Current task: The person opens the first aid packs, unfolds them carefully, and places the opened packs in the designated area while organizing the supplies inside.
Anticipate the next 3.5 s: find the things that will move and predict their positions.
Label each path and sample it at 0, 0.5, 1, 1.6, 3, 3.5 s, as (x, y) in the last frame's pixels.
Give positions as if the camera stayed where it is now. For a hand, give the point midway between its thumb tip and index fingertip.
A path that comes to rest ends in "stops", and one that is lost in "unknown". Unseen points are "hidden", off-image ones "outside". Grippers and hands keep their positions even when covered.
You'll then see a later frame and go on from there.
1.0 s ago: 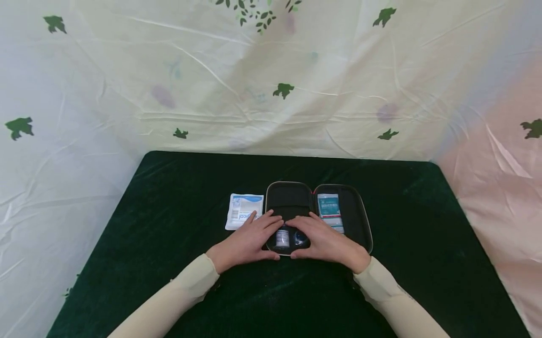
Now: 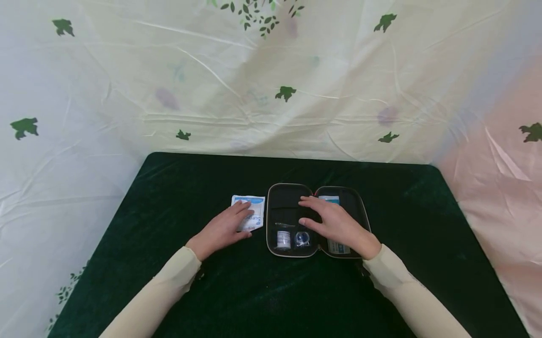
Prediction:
white and blue first aid packet: (247, 213) (248, 214) (249, 211) (258, 205) (291, 211) (291, 206)
left hand: (254, 222) (253, 224) (252, 219) (260, 215) (298, 222) (294, 211)

